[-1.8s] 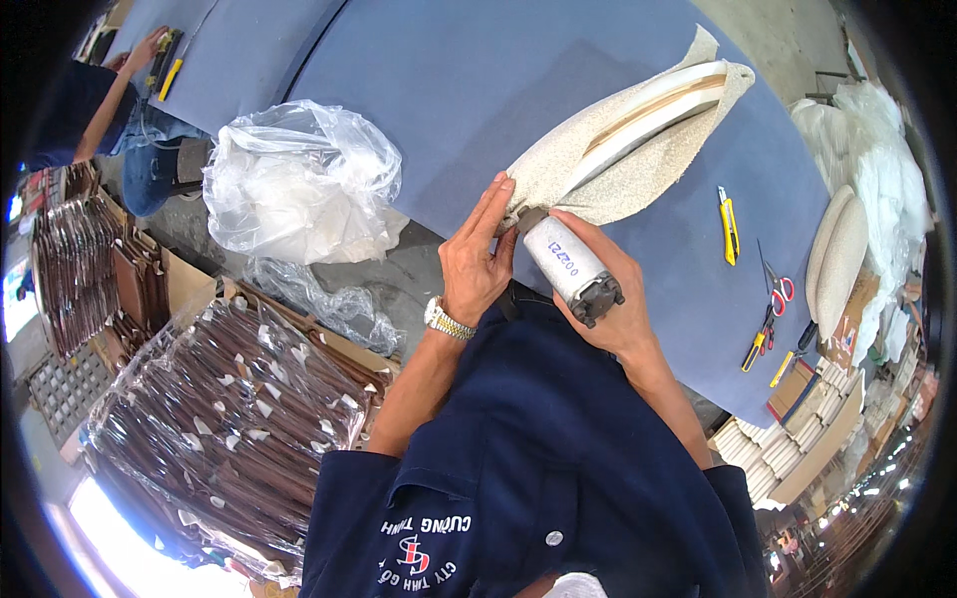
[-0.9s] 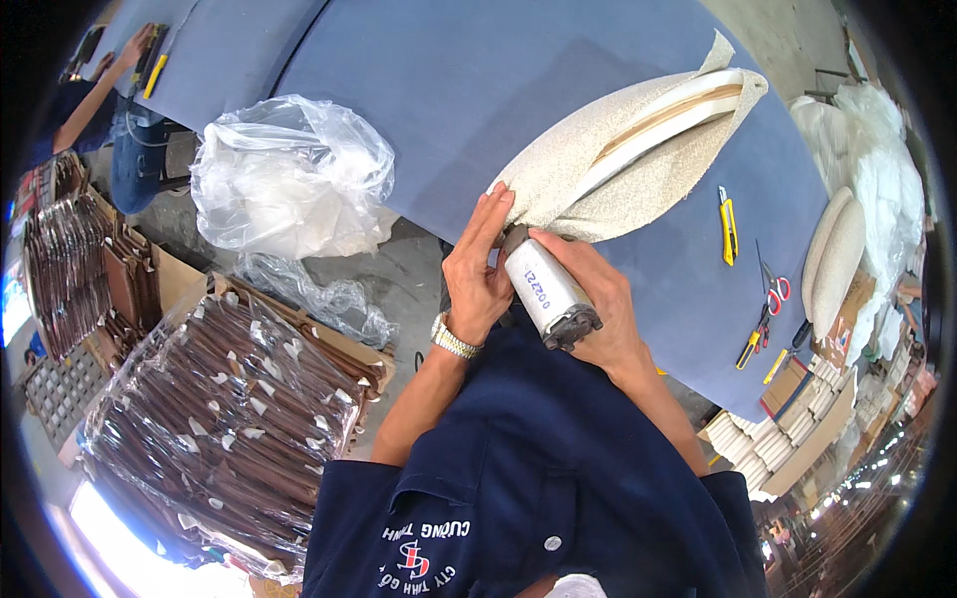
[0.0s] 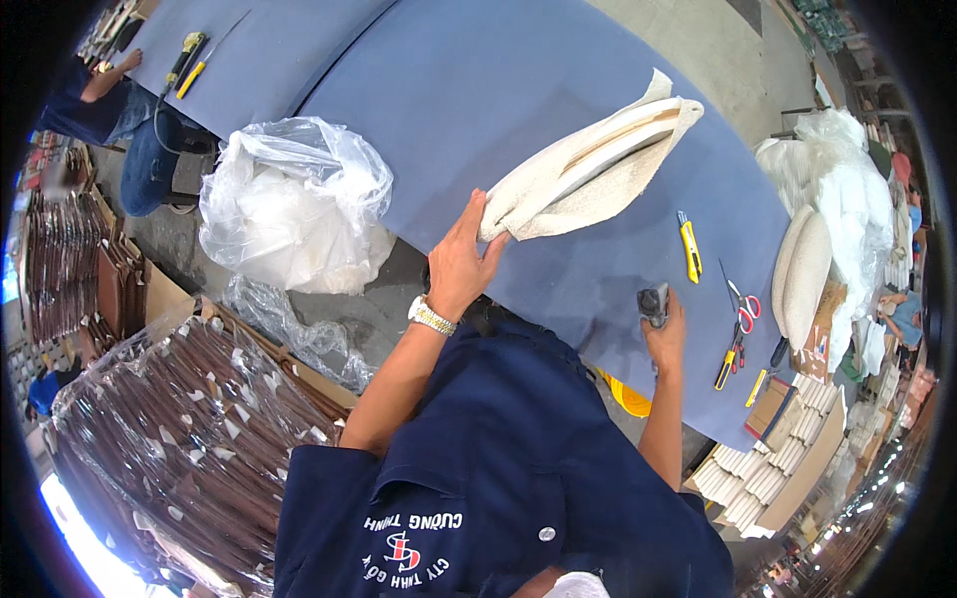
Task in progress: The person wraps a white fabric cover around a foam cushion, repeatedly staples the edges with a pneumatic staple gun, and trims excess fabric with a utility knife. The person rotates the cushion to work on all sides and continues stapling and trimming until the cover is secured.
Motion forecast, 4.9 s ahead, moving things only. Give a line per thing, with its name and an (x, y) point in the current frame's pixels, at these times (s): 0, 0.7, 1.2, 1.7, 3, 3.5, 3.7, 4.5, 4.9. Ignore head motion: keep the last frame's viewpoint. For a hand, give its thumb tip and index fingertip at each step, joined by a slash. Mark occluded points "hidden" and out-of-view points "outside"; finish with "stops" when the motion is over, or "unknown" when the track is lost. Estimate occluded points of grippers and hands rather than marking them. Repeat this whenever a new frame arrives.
cushion with cream fabric cover: (586, 164) (565, 211) (572, 216) (595, 257) (604, 235) stops
silver pneumatic staple gun: (653, 306) (653, 324) (653, 324) (653, 324) (653, 324) (653, 324) (642, 322) (654, 317) (650, 326)
left hand: (505, 239)/(483, 195) (445, 272)/(467, 229) (427, 285)/(442, 234) (564, 303)/(598, 226) (629, 251)/(634, 204) (627, 263)/(636, 213) (629, 263)/(641, 215) (615, 266)/(654, 230) (620, 270)/(651, 232)
right hand: (646, 316)/(661, 291) (659, 233)/(651, 227) (656, 233)/(645, 233) (644, 260)/(630, 272) (629, 252)/(616, 248) (635, 306)/(642, 294) (624, 328)/(660, 308) (653, 318)/(670, 276) (655, 319)/(666, 279)

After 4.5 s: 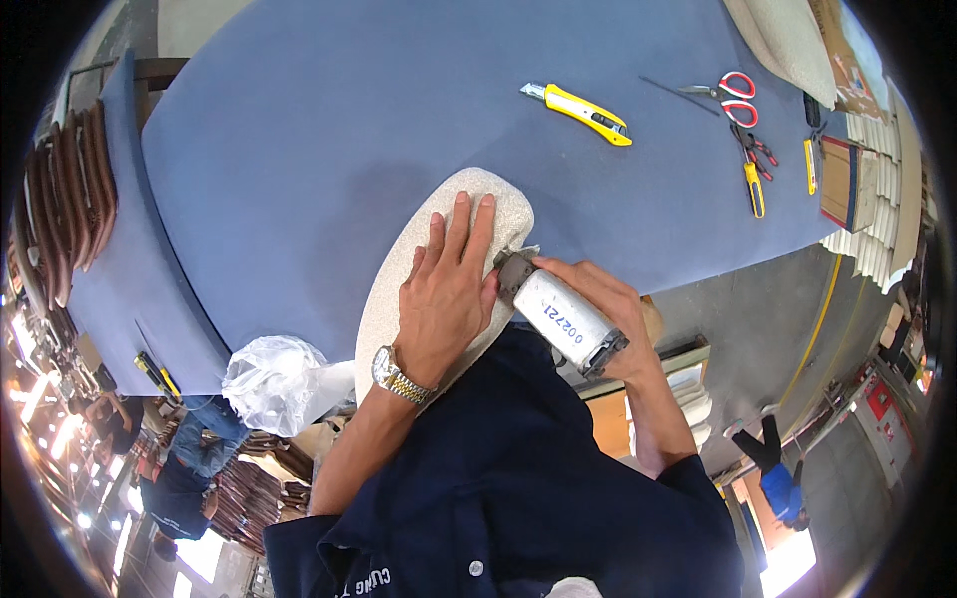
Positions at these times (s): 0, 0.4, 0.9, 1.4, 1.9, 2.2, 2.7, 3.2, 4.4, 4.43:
cushion with cream fabric cover: (437, 292) (434, 284) (434, 277) (433, 284) (435, 281) (429, 300) (460, 290) (422, 270) (411, 245) (410, 243)
silver pneumatic staple gun: (562, 314) (567, 325) (564, 336) (546, 319) (549, 336) (577, 307) (642, 220) stops
left hand: (486, 276)/(487, 197) (492, 279)/(487, 200) (489, 290)/(486, 201) (474, 280)/(459, 196) (486, 279)/(467, 204) (504, 276)/(481, 211) (399, 322)/(371, 312) (390, 369)/(349, 356) (322, 309)/(343, 300) (323, 308)/(345, 299)
right hand: (552, 333)/(543, 256) (549, 344)/(544, 261) (536, 352)/(534, 259) (536, 349)/(533, 266) (526, 353)/(526, 269) (560, 344)/(567, 276) (596, 194)/(600, 164) (486, 43)/(470, 58) (485, 149)/(486, 172) (486, 147)/(487, 169)

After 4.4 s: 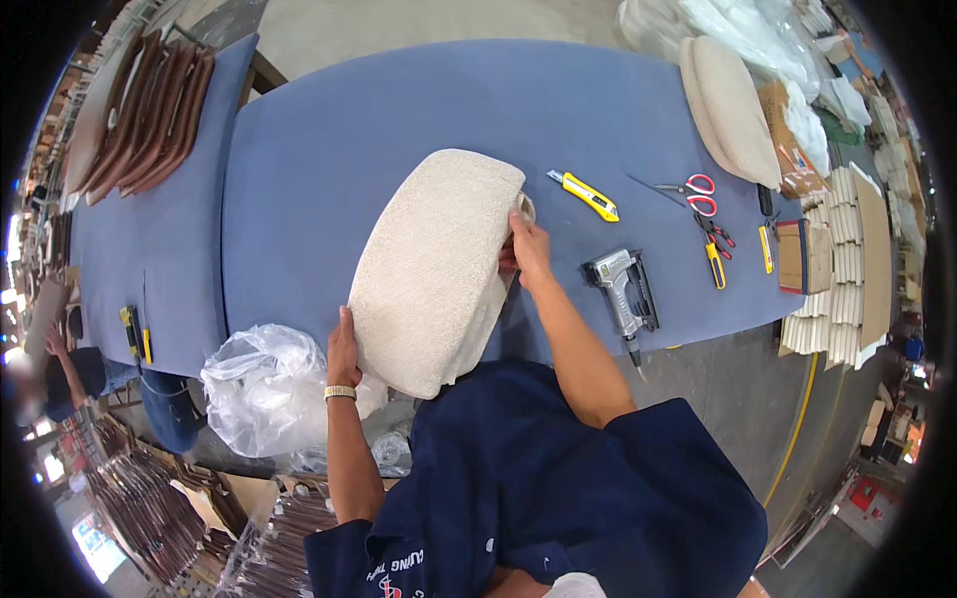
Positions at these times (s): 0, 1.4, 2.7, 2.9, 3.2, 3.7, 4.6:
cushion with cream fabric cover: (437, 272) (461, 298) (479, 289) stops
silver pneumatic staple gun: (624, 295) (624, 295) (633, 277) (582, 300) (573, 304) (574, 310) (578, 332)
left hand: (345, 305)/(359, 316) (487, 217)/(496, 210) (509, 270)/(492, 222) (511, 273)/(495, 222) (508, 280)/(495, 224) (508, 284)/(497, 223) (505, 292)/(495, 231)
right hand: (512, 208)/(508, 229) (513, 248)/(492, 276) (607, 287)/(619, 263) (572, 305)/(575, 255) (560, 311)/(558, 261) (556, 315)/(556, 264) (552, 323)/(552, 279)

